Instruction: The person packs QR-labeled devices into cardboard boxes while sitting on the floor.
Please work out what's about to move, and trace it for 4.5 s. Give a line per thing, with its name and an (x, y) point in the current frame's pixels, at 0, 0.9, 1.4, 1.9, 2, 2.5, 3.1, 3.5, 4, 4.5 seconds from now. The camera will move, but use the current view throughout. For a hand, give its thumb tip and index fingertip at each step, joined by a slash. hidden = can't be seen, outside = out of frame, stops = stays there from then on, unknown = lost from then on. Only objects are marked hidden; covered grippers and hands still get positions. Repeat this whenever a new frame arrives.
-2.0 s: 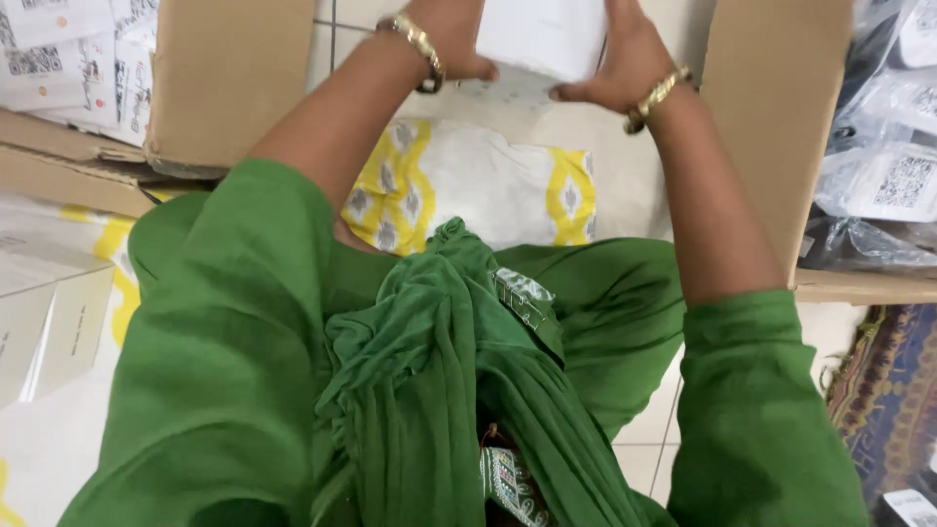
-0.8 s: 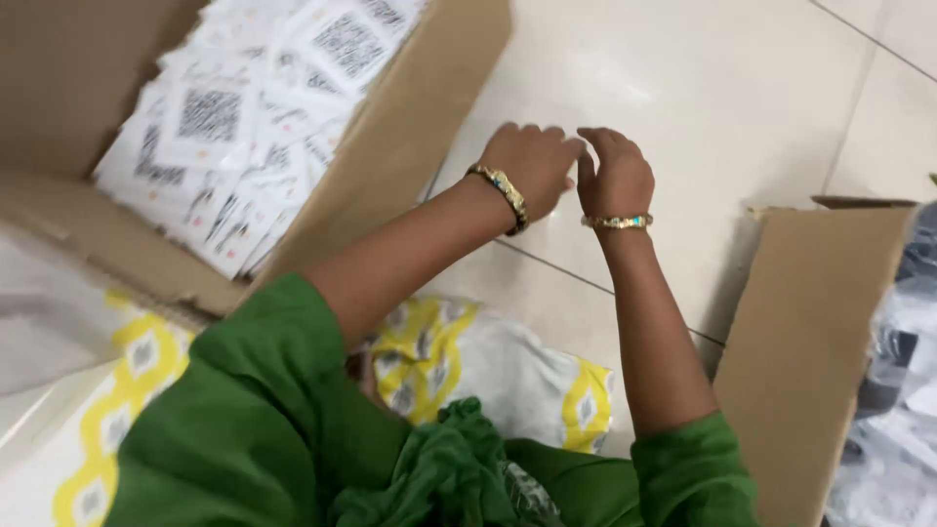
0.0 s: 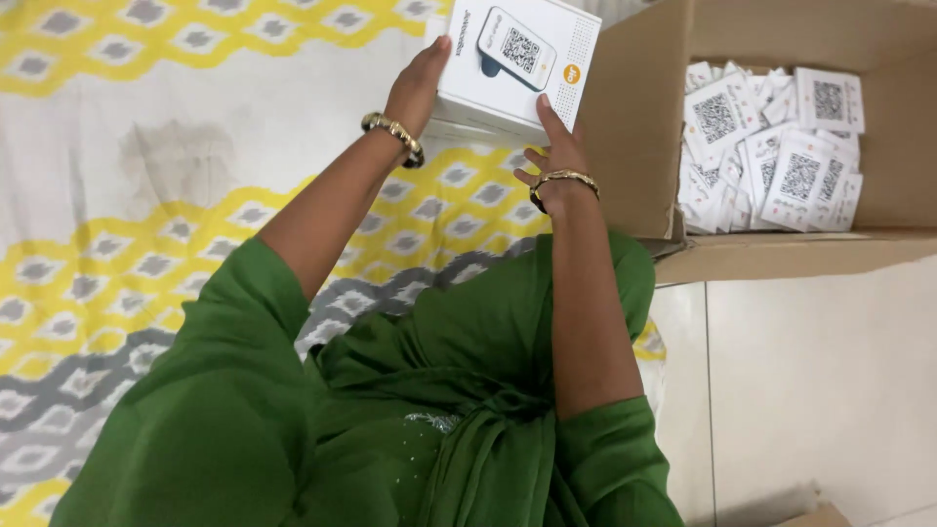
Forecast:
white printed product box: (515, 66) (730, 392) (736, 411) (760, 428) (762, 431) (769, 438) (773, 435) (788, 442) stops
left hand: (447, 48)/(443, 47) (709, 406)/(676, 392) (683, 420)/(650, 400) (666, 407)/(684, 406) (665, 414)/(687, 404) (683, 419)/(703, 409) (717, 403)/(783, 402) outside outside outside
right hand: (545, 105)/(570, 119) (773, 444)/(760, 437) (724, 458)/(684, 436) (728, 482)/(690, 461) (738, 491)/(696, 463) outside (720, 428)/(799, 429) outside unknown

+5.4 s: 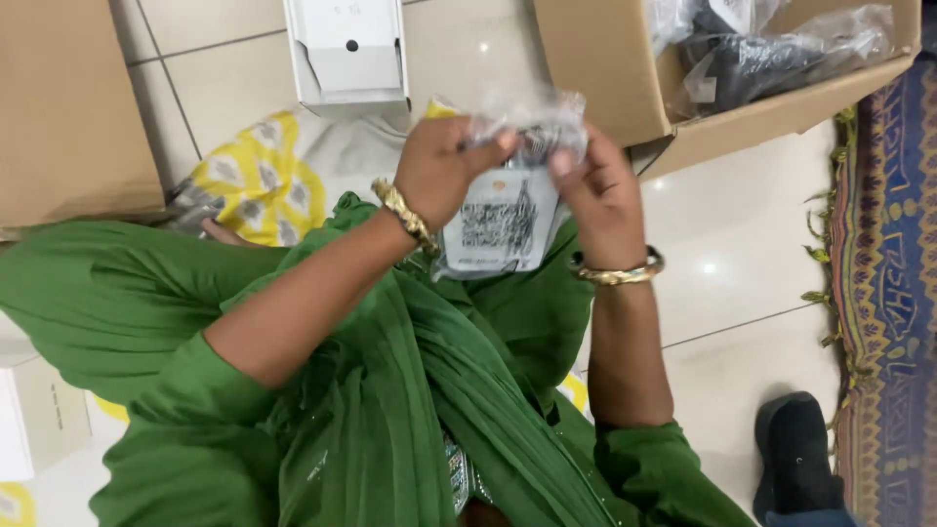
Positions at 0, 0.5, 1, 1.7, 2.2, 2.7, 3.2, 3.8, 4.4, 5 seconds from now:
white printed product box: (348, 47) (348, 47) (348, 47) (348, 47) (348, 47) (348, 47) (348, 47) (348, 47) (348, 47) (362, 27)
QR device in plastic wrap: (499, 212) (456, 266) (387, 40) (394, 36) (372, 32) (299, 62) (299, 62) (299, 62) hidden hidden
white QR code card: outside outside outside outside outside outside outside outside (374, 43) (392, 47)
left hand: (507, 132)/(505, 137) (419, 247)/(437, 215) (362, 17)/(348, 20) (415, 104)/(385, 20) (408, 113)/(371, 29) (319, 80)/(313, 83) (350, 103)/(339, 94) outside (365, 89)/(357, 49) (325, 45)/(323, 39)
right hand: (576, 172)/(599, 118) (522, 201)/(504, 203) (434, 29)/outside (411, 82)/(424, 1) (399, 98)/(413, 14) outside/(11, 12) (83, 117)/(97, 72) outside (430, 54)/(435, 21) outside

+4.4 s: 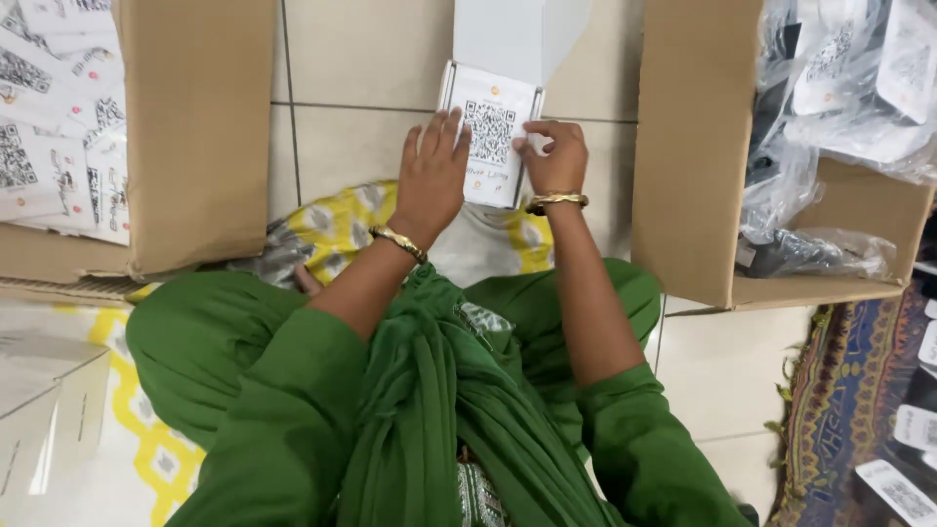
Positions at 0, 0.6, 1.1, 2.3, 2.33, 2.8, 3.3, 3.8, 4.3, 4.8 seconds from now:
white printed product box: (489, 135) (507, 142) (518, 153) (546, 90) (546, 89) (550, 98) (503, 125) (483, 99) hidden hidden
left hand: (458, 162)/(463, 126) (441, 122)/(436, 112) (481, 147)/(472, 87) (511, 18)/(488, 42) (510, 18)/(489, 40) (481, 105)/(511, 54) (462, 195)/(497, 157) (459, 202)/(486, 190) outside (126, 474)/(107, 455)
right hand: (521, 141)/(536, 116) (653, 71)/(604, 56) (549, 144)/(558, 113) (645, 3)/(626, 45) (648, 1)/(630, 44) (554, 126)/(582, 79) (506, 206)/(513, 138) (487, 191)/(485, 167) outside (131, 400)/(104, 398)

